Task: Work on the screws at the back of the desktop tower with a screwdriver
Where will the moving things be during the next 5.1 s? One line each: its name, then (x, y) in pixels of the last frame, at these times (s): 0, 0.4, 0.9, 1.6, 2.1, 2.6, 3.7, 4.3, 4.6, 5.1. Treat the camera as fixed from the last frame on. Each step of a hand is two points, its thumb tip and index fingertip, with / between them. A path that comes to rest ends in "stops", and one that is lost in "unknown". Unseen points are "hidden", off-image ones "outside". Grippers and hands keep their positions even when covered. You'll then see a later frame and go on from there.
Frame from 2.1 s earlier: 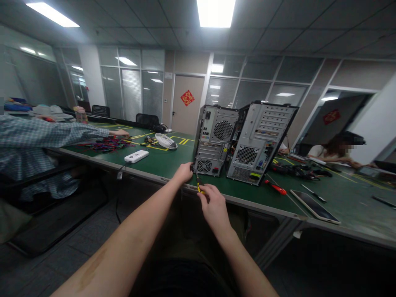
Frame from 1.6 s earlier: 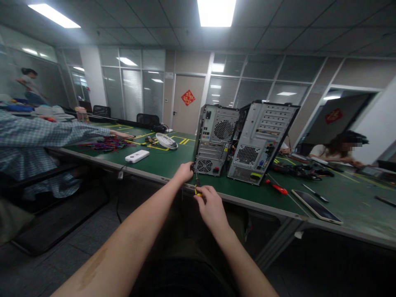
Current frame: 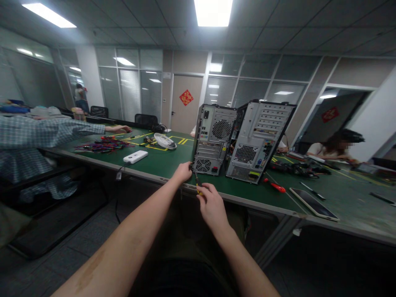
left hand: (189, 170)/(193, 163) (189, 170)/(193, 164) (189, 170)/(193, 164) (189, 170)/(193, 164) (189, 170)/(193, 164) (189, 170)/(193, 165) (187, 165)/(190, 163) (190, 164)/(188, 165) (188, 162)/(189, 168) (191, 171)/(195, 164)

